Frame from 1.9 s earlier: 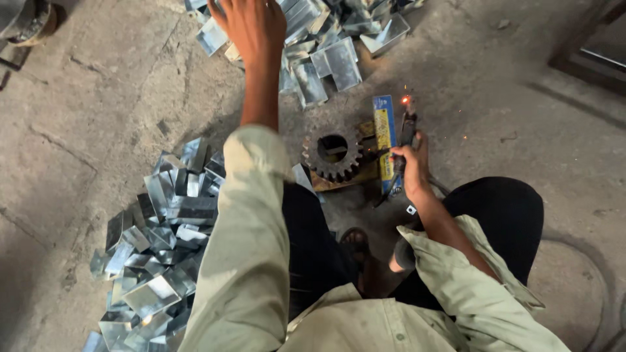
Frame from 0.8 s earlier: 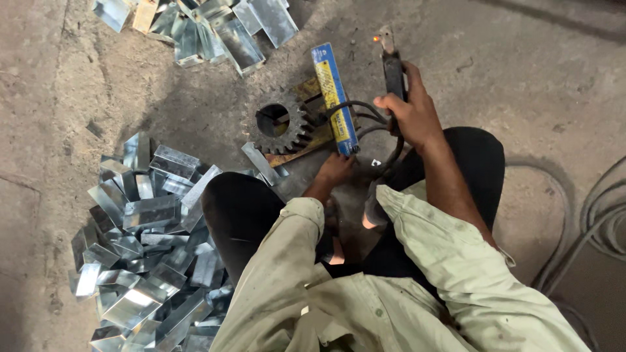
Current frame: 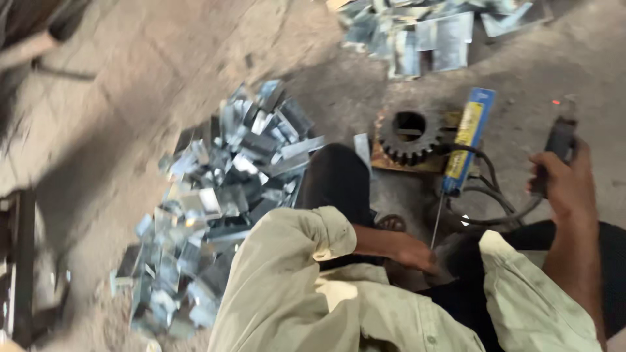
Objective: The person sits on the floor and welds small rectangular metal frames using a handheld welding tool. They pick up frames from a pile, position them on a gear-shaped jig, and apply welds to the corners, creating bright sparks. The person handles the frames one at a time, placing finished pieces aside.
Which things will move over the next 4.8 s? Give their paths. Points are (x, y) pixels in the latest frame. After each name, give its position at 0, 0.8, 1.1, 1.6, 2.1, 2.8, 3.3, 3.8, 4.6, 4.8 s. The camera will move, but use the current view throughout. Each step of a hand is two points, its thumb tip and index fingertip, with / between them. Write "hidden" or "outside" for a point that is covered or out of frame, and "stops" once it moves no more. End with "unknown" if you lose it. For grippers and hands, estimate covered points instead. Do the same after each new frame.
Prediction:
black welding electrode holder: (558, 149) (542, 119) (486, 126) (517, 116) (492, 118) (500, 122) (499, 125) (498, 129) (539, 163) (492, 164)
thin welding rod: (435, 230) (420, 215) (427, 195) (407, 111) (401, 107) (396, 108) (394, 109) (405, 105) (513, 113) (464, 124)
left hand: (428, 274)/(430, 275) (426, 203)/(430, 193) (443, 165)/(451, 149) (404, 117)/(408, 106) (408, 108)/(408, 99) (403, 112)/(410, 99) (404, 113)/(411, 100) (407, 109)/(407, 97) (370, 99)/(362, 87) (366, 101)/(361, 92)
right hand: (537, 158)/(563, 139) (510, 126)/(530, 124) (468, 141)/(505, 126) (490, 127)/(509, 116) (482, 122)/(476, 110) (478, 135)/(486, 121) (481, 145)/(500, 122) (479, 148)/(503, 126) (501, 172)/(558, 151) (469, 176)/(509, 145)

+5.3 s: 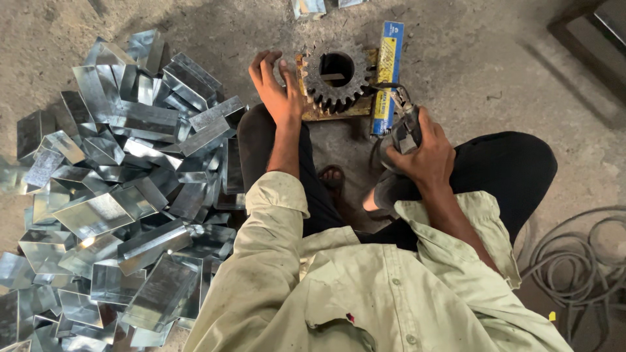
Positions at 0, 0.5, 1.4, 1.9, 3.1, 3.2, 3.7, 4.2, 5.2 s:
black welding electrode holder: (406, 127) (405, 128) (403, 130) (403, 130) (407, 131) (427, 129) (427, 129) (411, 136) (444, 124)
thin welding rod: (379, 88) (382, 89) (385, 91) (380, 94) hidden hidden (399, 86) (410, 89) (432, 93)
rectangular shiny metal frame: hidden hidden hidden (220, 191) hidden hidden hidden (222, 174) (325, 63)
left hand: (282, 63)/(278, 54) (283, 62)/(282, 56) (286, 63)/(286, 57) (286, 63)/(286, 57) (269, 65)/(268, 55) (236, 72)/(236, 64) (235, 174)/(213, 164) (212, 175)/(204, 170) (321, 61)/(335, 44)
right hand: (390, 148)/(421, 106) (390, 147)/(421, 106) (388, 152)/(420, 110) (386, 151)/(419, 111) (391, 150)/(425, 113) (403, 142)/(437, 116) (403, 146)/(434, 123) (394, 155)/(427, 120) (417, 136)/(458, 114)

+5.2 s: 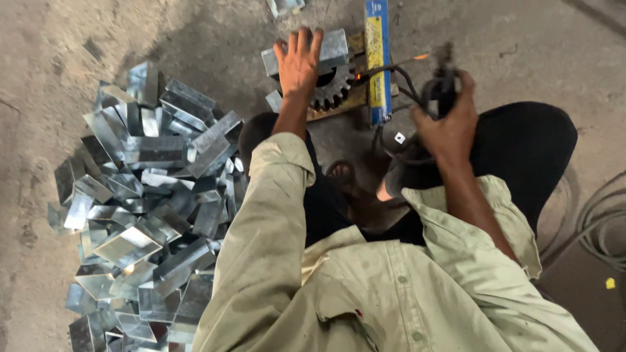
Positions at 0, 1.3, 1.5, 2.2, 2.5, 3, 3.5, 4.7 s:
black welding electrode holder: (441, 88) (392, 101) (409, 104) (486, 118) (474, 121) (478, 118) (475, 130) (478, 129)
thin welding rod: (421, 58) hidden hidden (430, 39) (419, 48) (428, 41) (427, 60) (429, 62)
rectangular shiny metal frame: (305, 54) (302, 45) (302, 45) (301, 47) (301, 51) (312, 35) stops
left hand: (305, 51)/(315, 29) (304, 67)/(300, 48) (303, 66)/(301, 48) (303, 65)/(301, 46) (301, 57)/(297, 26) (306, 31)/(314, 10) (307, 69)/(300, 49) (309, 80)/(303, 36)
right hand: (413, 108)/(454, 73) (382, 122)/(404, 75) (382, 121)/(401, 80) (446, 132)/(506, 100) (434, 135)/(490, 102) (440, 130)/(496, 99) (440, 145)/(495, 111) (443, 145)/(494, 113)

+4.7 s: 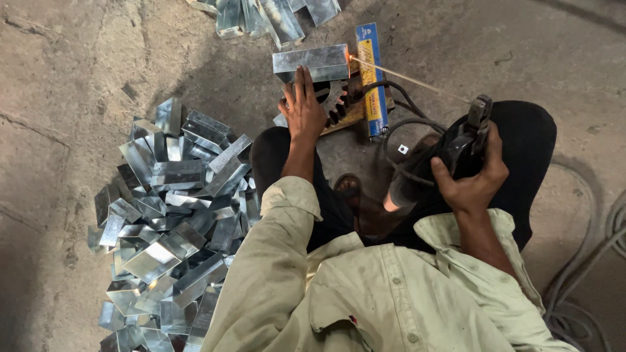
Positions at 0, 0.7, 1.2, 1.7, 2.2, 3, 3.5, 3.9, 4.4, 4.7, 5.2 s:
black welding electrode holder: (468, 139) (466, 139) (467, 137) (469, 137) (467, 139) (493, 137) (495, 135) (490, 132) (489, 136) (479, 137) (458, 141)
thin welding rod: (411, 80) (416, 82) (421, 80) (413, 77) (410, 80) (438, 61) (438, 68) (437, 67) (436, 70) (430, 73) (407, 79)
left hand: (314, 106)/(303, 68) (311, 103)/(305, 67) (314, 103)/(305, 66) (315, 103)/(305, 67) (315, 107)/(304, 67) (321, 95)/(308, 62) (305, 77)/(300, 46) (317, 78)/(300, 49) (304, 85)/(312, 54) (311, 79)/(305, 51) (320, 77)/(307, 50)
right hand: (435, 156)/(482, 122) (433, 158)/(478, 122) (434, 159)/(468, 129) (436, 157)/(486, 122) (434, 156)/(480, 120) (452, 150)/(508, 120) (453, 152)/(503, 122) (452, 151)/(501, 119) (450, 151)/(500, 121) (444, 154)/(492, 122) (427, 156)/(474, 119)

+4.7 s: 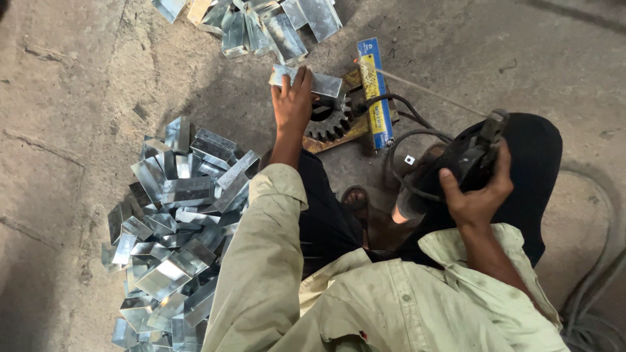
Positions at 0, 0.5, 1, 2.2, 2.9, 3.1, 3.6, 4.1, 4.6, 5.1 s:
black welding electrode holder: (477, 152) (456, 156) (454, 154) (459, 160) (479, 159) (489, 153) (474, 158) (478, 156) (501, 114) (472, 70)
thin welding rod: (425, 91) (403, 97) (401, 94) (408, 101) (423, 93) (435, 84) (418, 96) (424, 90) (441, 34) (414, 21)
rectangular shiny metal frame: (307, 84) (309, 83) (302, 76) (309, 81) (313, 87) (311, 62) (307, 96) (306, 87) (313, 84) (313, 91)
left hand: (312, 97)/(306, 71) (321, 95)/(307, 70) (309, 96)/(296, 83) (300, 99)/(296, 93) (314, 89)/(314, 66) (310, 82)/(314, 74) (313, 94)/(305, 68) (315, 85)/(316, 79) (323, 91)/(322, 84) (317, 92)/(322, 83)
right hand: (443, 169)/(490, 137) (426, 171)/(472, 135) (422, 169)/(471, 132) (427, 179)/(465, 145) (442, 173)/(494, 140) (447, 169)/(503, 141) (438, 174)/(489, 141) (441, 171)/(503, 147) (458, 134)/(538, 98) (440, 89)/(500, 47)

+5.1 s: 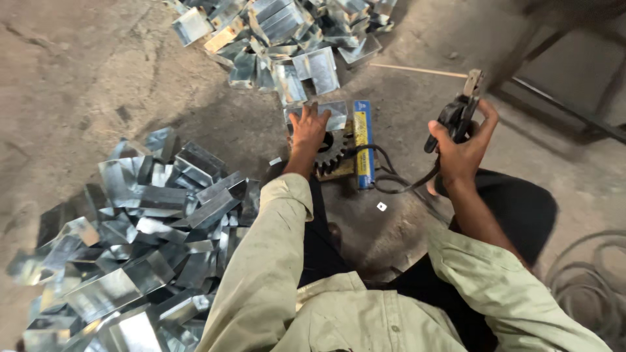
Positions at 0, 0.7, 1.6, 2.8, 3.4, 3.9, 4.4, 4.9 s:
black welding electrode holder: (458, 112) (472, 128) (443, 165) (449, 167) (446, 169) (446, 169) (455, 164) (457, 161)
thin welding rod: (420, 70) (419, 80) (400, 113) (400, 116) (398, 120) (403, 123) (408, 112) (411, 110)
rectangular shiny metal frame: (316, 117) (303, 119) (310, 102) (312, 99) (314, 100) (314, 98) (312, 101) (305, 115)
left hand: (319, 118)/(324, 112) (298, 118)/(304, 109) (312, 121)/(312, 109) (297, 112)/(296, 103) (298, 113)/(296, 102) (299, 111)/(298, 100) (304, 113)/(298, 83) (309, 110)/(293, 85)
right hand: (433, 123)/(478, 100) (447, 142)/(487, 119) (415, 174)/(456, 147) (425, 178)/(461, 152) (424, 180)/(457, 153) (424, 184)/(457, 157) (431, 176)/(468, 153) (433, 173)/(467, 152)

